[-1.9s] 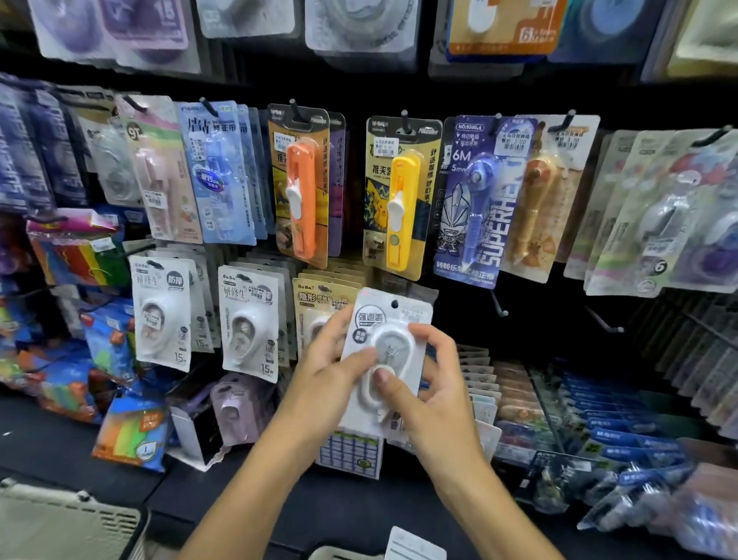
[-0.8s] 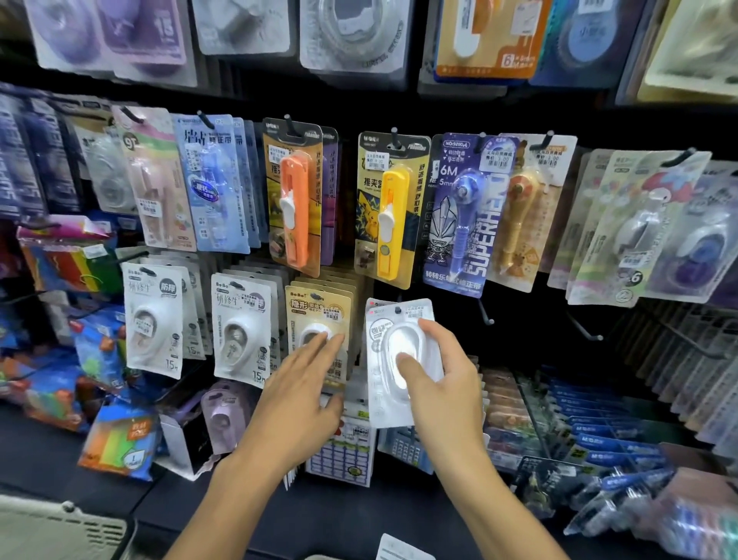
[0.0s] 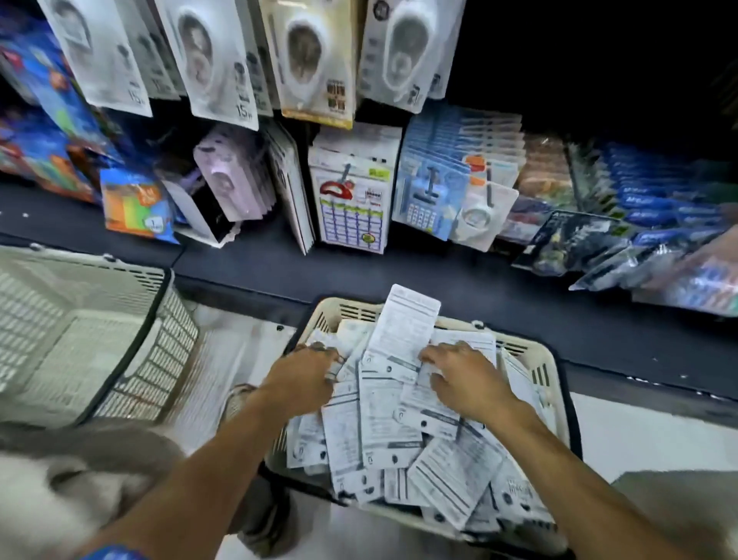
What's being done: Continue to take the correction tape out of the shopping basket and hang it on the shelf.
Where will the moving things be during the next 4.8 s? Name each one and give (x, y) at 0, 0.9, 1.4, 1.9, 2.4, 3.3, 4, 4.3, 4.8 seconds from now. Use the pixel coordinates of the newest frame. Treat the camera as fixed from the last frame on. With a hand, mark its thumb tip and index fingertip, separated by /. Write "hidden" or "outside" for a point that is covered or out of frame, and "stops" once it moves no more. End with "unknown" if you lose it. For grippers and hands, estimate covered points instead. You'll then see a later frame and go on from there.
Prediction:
white correction tape pack: (429, 398) (433, 327) (509, 163) (403, 23) (416, 20) hidden hidden hidden hidden
white correction tape pack: hidden (393, 319) (346, 20) outside outside (413, 46) hidden hidden hidden
white correction tape pack: hidden hidden (346, 226) (256, 165) (284, 181) (279, 183) (413, 64) (416, 79) (420, 34)
left hand: (330, 379)/(337, 359) (375, 335)/(393, 327) (324, 126)/(324, 155) outside outside (280, 67)/(265, 91) outside (351, 59)/outside (365, 287)/(369, 262)
right hand: (436, 376)/(419, 360) (443, 337)/(437, 322) (534, 170)/(503, 166) (426, 19)/(405, 30) (440, 19)/(423, 41) (424, 32)/outside (410, 28)/outside (422, 18)/(452, 9) (425, 310)/(423, 294)

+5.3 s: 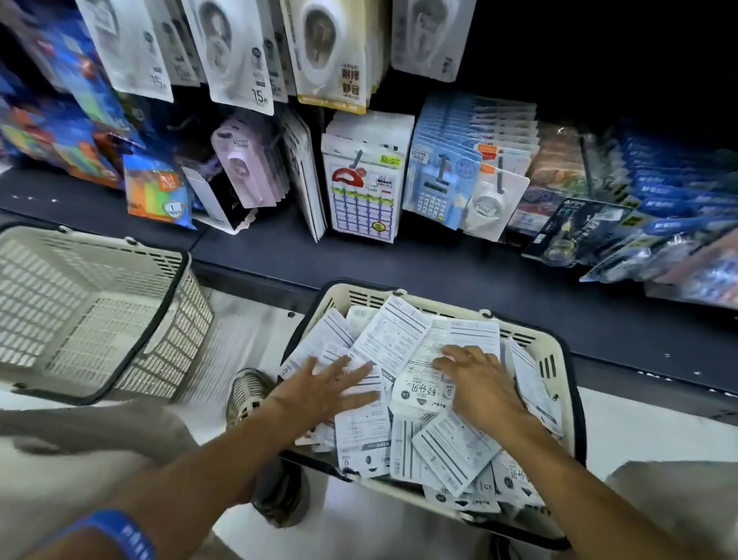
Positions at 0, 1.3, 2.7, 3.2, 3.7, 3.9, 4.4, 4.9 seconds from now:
white correction tape pack: hidden hidden (367, 335) (345, 317) (354, 337) (325, 316) (350, 312) (366, 289)
white correction tape pack: (457, 450) (457, 450) (457, 450) (457, 450) (457, 450) (457, 450) (456, 442) (497, 286)
white correction tape pack: hidden (411, 311) (305, 327) (324, 367) (326, 390) (303, 369) (329, 360) (341, 345)
left hand: (310, 399)/(378, 386) (349, 302)/(372, 320) (332, 327)/(300, 309) (329, 338)/(343, 340) (358, 335)/(364, 336) (332, 317)/(322, 313) (355, 307)/(347, 303) (372, 283)/(359, 268)
right hand: (473, 389)/(431, 350) (431, 304)/(418, 313) (382, 336)/(392, 343) (386, 337)/(388, 330) (398, 343)/(375, 342) (436, 334)/(410, 324) (501, 442)/(439, 398) (483, 307)/(479, 279)

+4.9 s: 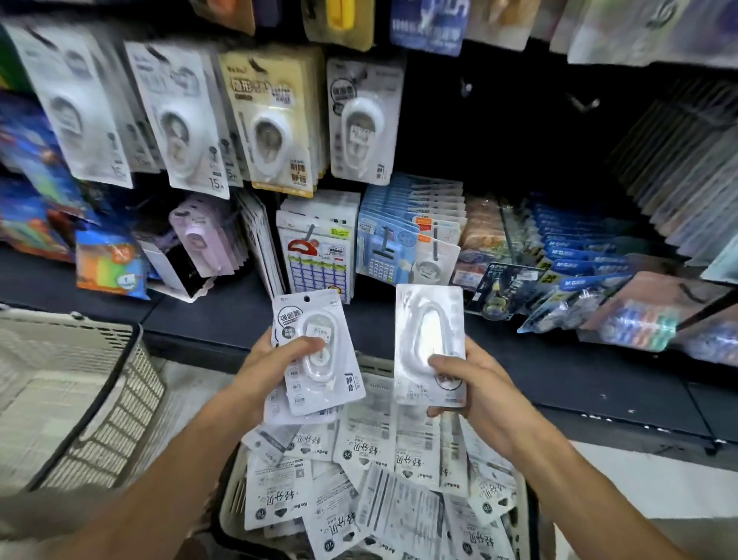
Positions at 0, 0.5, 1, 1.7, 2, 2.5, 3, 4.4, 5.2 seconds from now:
white correction tape pack: (318, 351) (240, 193) (209, 158) (250, 140) (354, 124) (348, 126) (345, 105) hidden hidden
white correction tape pack: (429, 345) (383, 203) (326, 114) (328, 49) hidden hidden hidden hidden hidden
white correction tape pack: (294, 410) (188, 263) (166, 236) (197, 210) (232, 143) (221, 132) (224, 133) (327, 108) (346, 54)
white correction tape pack: hidden hidden hidden hidden hidden hidden hidden (273, 180) (306, 157)
left hand: (323, 345)/(311, 332) (257, 179)/(247, 145) (218, 138)/(184, 98) (262, 122)/(241, 79) (261, 106)/(260, 101) (245, 65)/(232, 79) (265, 99)/(233, 70) (240, 109)/(243, 96) (273, 104)/(281, 82)
right hand: (423, 364)/(420, 336) (410, 212)/(418, 170) (365, 42)/(339, 41) (265, 94)/(284, 87) (363, 95)/(377, 90) (359, 95)/(376, 92) (337, 113)/(358, 100) (336, 124)/(361, 88) (287, 157)/(312, 106)

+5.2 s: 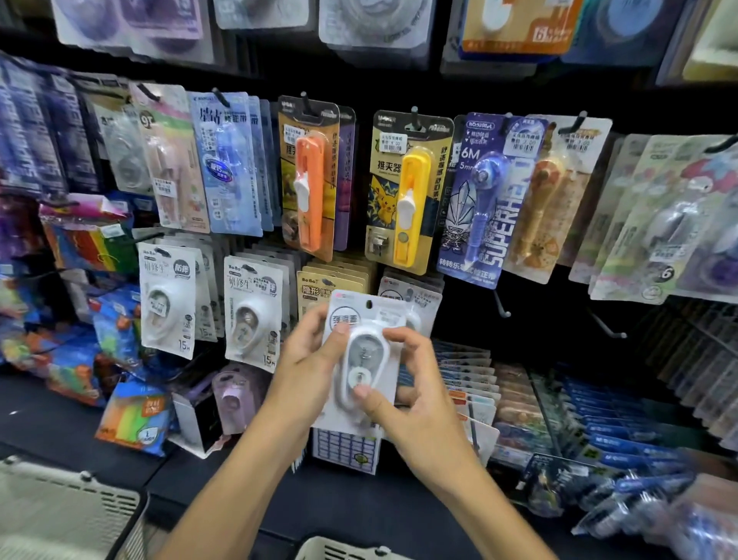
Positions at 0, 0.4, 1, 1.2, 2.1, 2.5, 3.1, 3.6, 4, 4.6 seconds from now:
white correction tape pack: (364, 364) (402, 351) (412, 315) stops
left hand: (344, 326)/(355, 313) (347, 358)/(339, 300) (348, 378)/(342, 314) (345, 389)/(338, 325) outside outside outside (380, 537)/(358, 531) outside/(325, 551) outside
right hand: (357, 383)/(380, 337) (407, 350)/(423, 317) (410, 321)/(437, 298) (405, 343)/(437, 310) outside outside outside outside outside outside

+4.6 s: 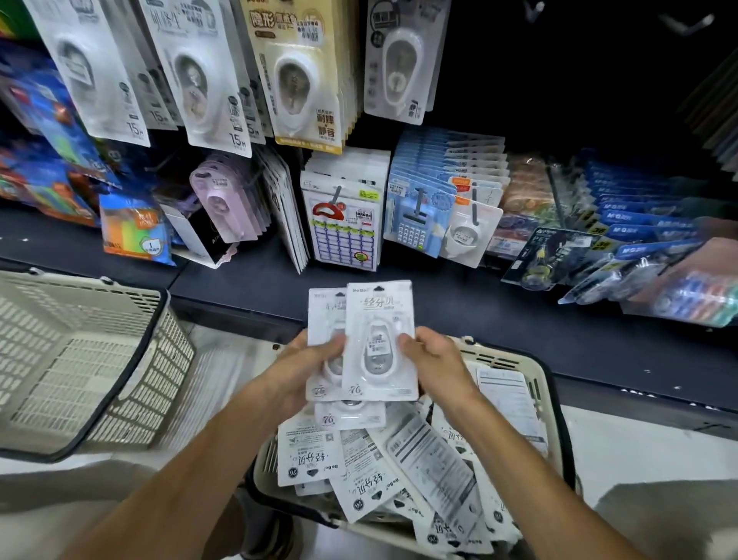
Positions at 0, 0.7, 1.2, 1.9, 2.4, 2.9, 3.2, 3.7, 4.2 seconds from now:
white correction tape pack: (436, 468) (396, 417) (394, 394) (379, 347) (405, 317) (359, 338) (306, 310) stops
white BoBo correction tape pack: (348, 413) (317, 418) (347, 453) (357, 405) (350, 402) (351, 422) (324, 384) stops
white BoBo correction tape pack: (379, 341) (319, 354) (337, 378) (334, 315) (341, 349) (379, 304) (320, 357) stops
white BoBo correction tape pack: hidden hidden hidden (409, 465) (409, 465) (409, 465) (409, 465) (399, 464) (454, 411)
left hand: (347, 334)/(349, 334) (346, 351)/(324, 333) (372, 376)/(369, 359) (326, 320)/(346, 326) (329, 319)/(330, 315) (369, 345)/(369, 340) (330, 316)/(311, 309) stops
right hand: (400, 334)/(394, 347) (402, 457)/(408, 434) (412, 354)/(401, 358) (408, 365)/(415, 346) (390, 341)/(405, 346) (348, 379)/(359, 396) (425, 519)/(407, 428) (451, 471)/(399, 424) (455, 349)/(443, 354)

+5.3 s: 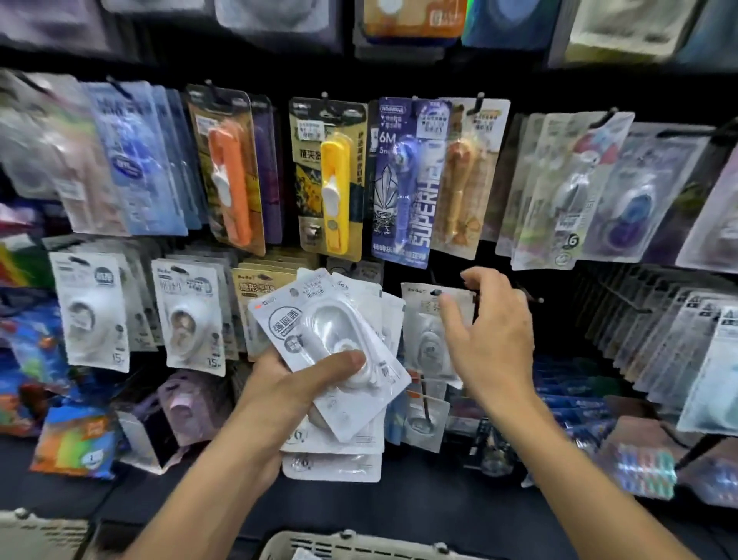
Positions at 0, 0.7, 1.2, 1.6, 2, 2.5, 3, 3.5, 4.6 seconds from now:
white correction tape pack: (330, 350) (368, 324) (351, 344) (350, 336) (349, 298) hidden hidden hidden hidden
white BoBo correction tape pack: (332, 464) (245, 429) (245, 422) (254, 424) (273, 433) (353, 459) (318, 445) (340, 451) (355, 380)
white BoBo correction tape pack: hidden hidden hidden hidden hidden (369, 373) (323, 350) (349, 356) (452, 356)
white BoBo correction tape pack: (329, 432) (234, 331) (228, 325) (241, 329) (269, 335) (413, 331) (461, 371) (466, 351) hidden
left hand: (358, 365)/(343, 335) (268, 359)/(250, 311) (254, 342)/(236, 295) (263, 341)/(240, 294) (304, 356)/(280, 309) (385, 392)/(356, 325) (330, 364)/(307, 320) (349, 370)/(328, 319) (351, 363)/(347, 334)
right hand: (430, 297)/(443, 294) (395, 327)/(399, 335) (377, 340)/(384, 354) (376, 338)/(381, 333) (333, 362)/(346, 325) (441, 351)/(443, 324) (486, 382)/(488, 364) (490, 368)/(491, 356) (466, 357)/(472, 330)

